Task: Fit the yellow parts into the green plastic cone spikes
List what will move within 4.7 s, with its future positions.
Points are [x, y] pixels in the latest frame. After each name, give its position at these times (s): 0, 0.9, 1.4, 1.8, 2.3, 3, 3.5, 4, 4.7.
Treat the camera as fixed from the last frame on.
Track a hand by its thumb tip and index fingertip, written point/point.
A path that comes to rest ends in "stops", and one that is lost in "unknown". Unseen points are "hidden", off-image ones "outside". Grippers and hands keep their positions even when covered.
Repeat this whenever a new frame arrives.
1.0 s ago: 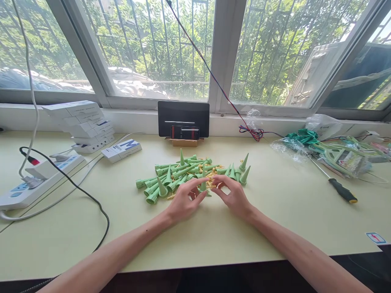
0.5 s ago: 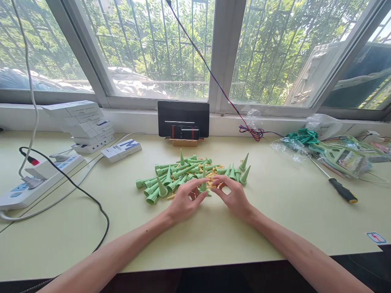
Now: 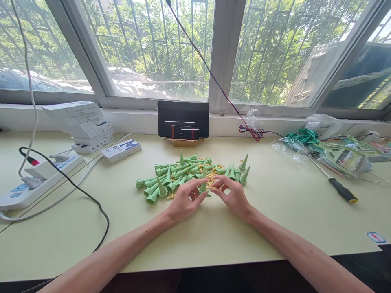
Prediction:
right hand: [213, 189]/[212, 180] [214, 187]/[211, 183] [214, 187]/[211, 184] [215, 186]/[211, 183] [214, 189]/[210, 184] [214, 189]/[210, 187] [214, 188]/[211, 187] stops

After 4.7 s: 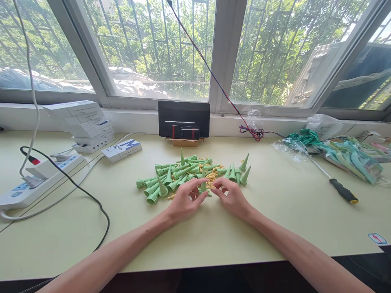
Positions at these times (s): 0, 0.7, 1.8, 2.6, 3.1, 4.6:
right hand: [212, 188]/[213, 189] [213, 188]/[213, 194] [214, 187]/[212, 185] [214, 188]/[213, 191] [215, 187]/[215, 195] [211, 189]/[207, 183]

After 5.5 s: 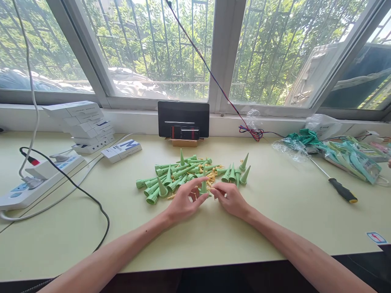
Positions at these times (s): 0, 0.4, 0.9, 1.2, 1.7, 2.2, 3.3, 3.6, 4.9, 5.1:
right hand: [212, 189]/[214, 199] [213, 190]/[216, 200] [214, 189]/[218, 203] [214, 189]/[220, 204] [214, 186]/[214, 194] [214, 187]/[210, 188] [215, 188]/[215, 198] [215, 187]/[218, 199] [214, 185]/[218, 201] [215, 184]/[218, 197]

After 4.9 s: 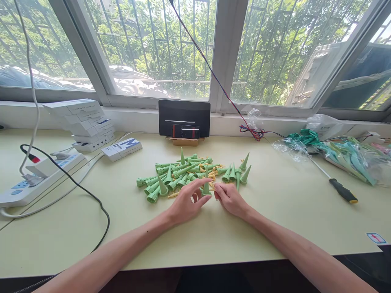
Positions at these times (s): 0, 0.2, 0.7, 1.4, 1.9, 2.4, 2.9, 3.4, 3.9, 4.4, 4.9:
left hand: [210, 196]/[213, 181] [209, 193]/[210, 178] [208, 191]/[209, 177] [208, 190]/[209, 177] [208, 191]/[209, 177] [208, 191]/[209, 178] [208, 191]/[209, 178] [208, 189]/[209, 176] [207, 186]/[209, 179] [206, 185]/[209, 181] [207, 188]/[210, 180]
right hand: [215, 185]/[219, 200] [215, 183]/[218, 197] [220, 179]/[220, 194] [219, 179]/[217, 182] [220, 178]/[226, 189] [223, 176]/[228, 188] [220, 179]/[218, 176] [213, 189]/[209, 182] [212, 191]/[207, 186] [213, 190]/[208, 188] [213, 191]/[209, 190]

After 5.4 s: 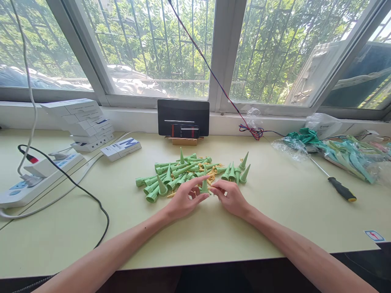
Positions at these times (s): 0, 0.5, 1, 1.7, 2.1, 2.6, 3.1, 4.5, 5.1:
left hand: [208, 194]/[211, 178] [208, 195]/[211, 180] [208, 196]/[213, 182] [209, 196]/[213, 183] [209, 191]/[208, 176] [207, 189]/[207, 175] [208, 192]/[208, 176] [210, 200]/[214, 185] [209, 193]/[211, 178]
right hand: [212, 188]/[211, 193] [212, 188]/[214, 196] [210, 188]/[215, 199] [210, 187]/[216, 199] [212, 186]/[210, 187] [211, 188]/[210, 187] [211, 189]/[212, 188] [211, 185]/[220, 200] [213, 183]/[212, 188]

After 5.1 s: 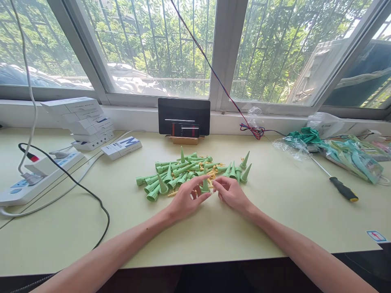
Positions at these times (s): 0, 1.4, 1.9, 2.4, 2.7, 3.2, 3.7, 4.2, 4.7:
small yellow plastic part: [213, 183] [214, 192] [212, 186] [212, 189] [211, 190] [213, 191] [212, 188] [211, 188] [209, 190]
left hand: [210, 193]/[211, 177] [210, 198]/[217, 184] [211, 194]/[211, 178] [210, 195]/[211, 179] [211, 198]/[214, 183] [211, 198]/[215, 183] [208, 190]/[207, 170] [209, 191]/[208, 176] [210, 193]/[211, 180]
right hand: [213, 182]/[212, 187] [212, 186]/[217, 199] [213, 184]/[215, 194] [212, 189]/[216, 196] [212, 187]/[217, 198] [213, 183]/[217, 199] [214, 181]/[214, 195] stops

